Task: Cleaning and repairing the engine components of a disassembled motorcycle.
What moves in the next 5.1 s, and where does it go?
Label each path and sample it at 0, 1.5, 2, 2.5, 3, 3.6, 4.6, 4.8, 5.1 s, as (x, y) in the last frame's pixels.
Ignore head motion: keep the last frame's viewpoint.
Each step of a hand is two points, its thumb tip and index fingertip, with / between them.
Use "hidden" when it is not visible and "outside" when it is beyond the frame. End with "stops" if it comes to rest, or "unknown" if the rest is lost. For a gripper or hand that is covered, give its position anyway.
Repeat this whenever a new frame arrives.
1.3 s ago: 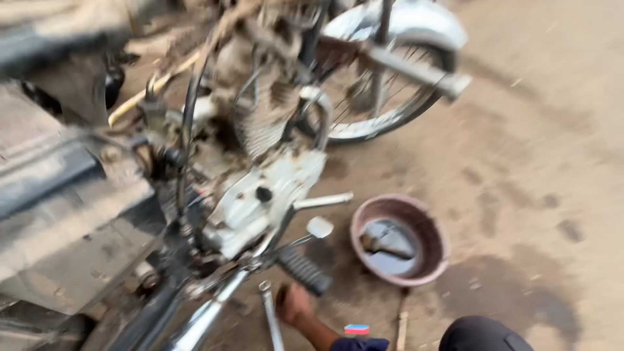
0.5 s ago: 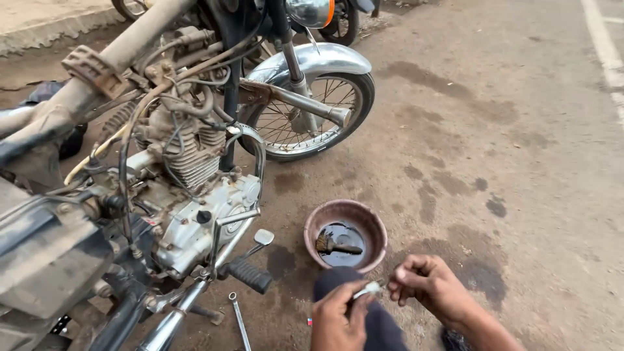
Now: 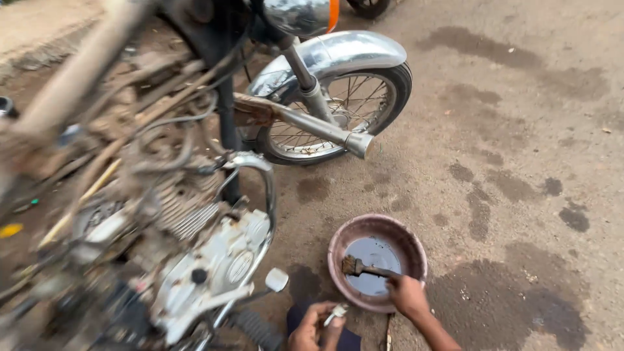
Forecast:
white and metal spark plug: (336, 313) (330, 272) (331, 272) (321, 264) (319, 262) (323, 263) (317, 271) (319, 276) (319, 276)
dark-handled paintbrush: (369, 269) (365, 259) (366, 269) (366, 273) (366, 259) (376, 236) (360, 239) stops
small wire brush with copper-coloured handle: (389, 334) (389, 334) (389, 334) (389, 334) (389, 334) (389, 334) outside outside (392, 331)
left hand: (334, 318)/(332, 310) (329, 273)/(330, 272) (327, 274)/(328, 272) (317, 264)/(320, 263) (319, 263)/(323, 262) (323, 264)/(328, 262) (313, 275)/(316, 269) (315, 279)/(318, 272) (315, 279)/(318, 275)
right hand: (387, 287)/(388, 281) (359, 260)/(360, 253) (359, 269)/(359, 260) (358, 271)/(358, 262) (366, 259)/(364, 250) (381, 248)/(375, 244) (379, 329)/(387, 332) (387, 337)/(393, 338) (433, 272)/(437, 273)

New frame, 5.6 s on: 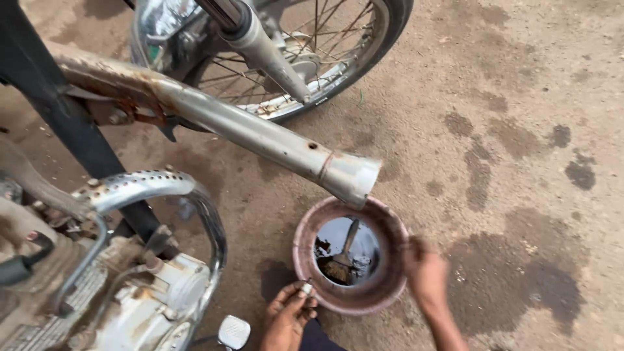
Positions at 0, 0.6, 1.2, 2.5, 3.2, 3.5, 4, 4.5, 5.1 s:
white and metal spark plug: (305, 289) (306, 287) (311, 272) (321, 262) (325, 268) (328, 270) (321, 268) (326, 272) (316, 269)
small wire brush with copper-coloured handle: (408, 252) (341, 250) (334, 272) (359, 263) (354, 274) (354, 285) (361, 268) (358, 262) (358, 263)
left hand: (301, 295)/(303, 285) (302, 292)/(304, 283) (319, 274)/(321, 267) (318, 260)/(325, 255) (323, 265)/(329, 259) (325, 267)/(333, 260) (324, 268)/(327, 260) (325, 270)/(331, 268) (318, 269)/(321, 263)
right hand: (408, 246)/(409, 239) (345, 250)/(345, 248) (353, 295)/(344, 274) (368, 291)/(362, 269) (365, 293)/(356, 267) (367, 298)/(360, 283) (367, 294)/(360, 267) (366, 289)/(362, 269) (365, 290)/(359, 269)

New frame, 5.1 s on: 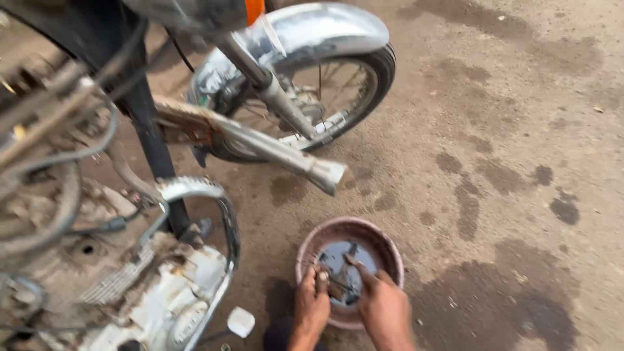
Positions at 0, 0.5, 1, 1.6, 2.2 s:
small wire brush with copper-coloured handle: (359, 268) (357, 271) (362, 281) (367, 293) (358, 282)
left hand: (323, 274)/(327, 270) (331, 274)/(333, 274) (370, 296)/(375, 297) (325, 268)/(333, 273) (327, 268)/(334, 277)
right hand: (364, 290)/(359, 273) (362, 300)/(365, 284) (395, 282)/(395, 275) (370, 302)/(366, 290) (364, 293)/(357, 280)

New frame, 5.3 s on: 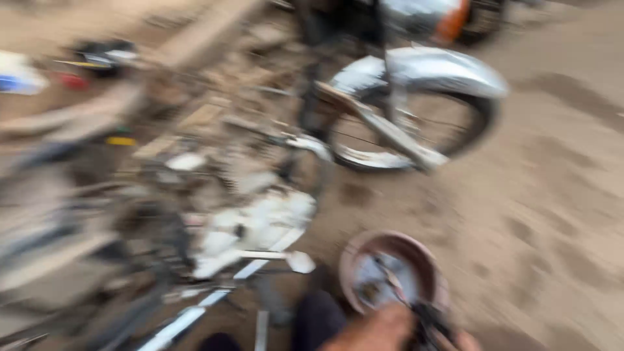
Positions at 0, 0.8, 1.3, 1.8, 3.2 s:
black rag: (429, 328) (428, 339) (538, 296) (414, 335) (403, 336)
left hand: (397, 333)/(401, 327) (391, 334)/(403, 314) (410, 302)/(410, 297) (394, 328)/(402, 316) (378, 329)/(363, 313)
right hand: (428, 344)/(422, 339) (441, 327)/(435, 316) (556, 289)/(547, 268) (432, 336)/(426, 319) (410, 331)/(405, 314)

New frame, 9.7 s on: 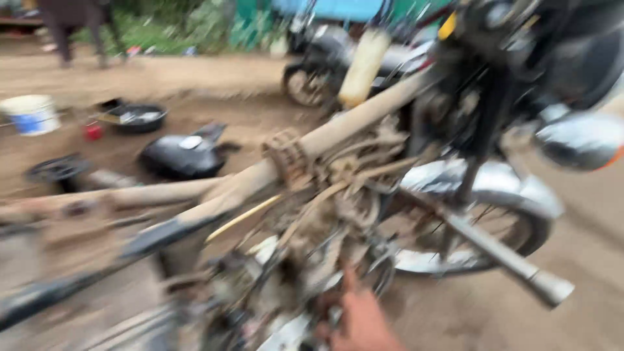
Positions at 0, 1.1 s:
left hand: (335, 295)/(332, 270) outside
right hand: (322, 326)/(325, 310) outside

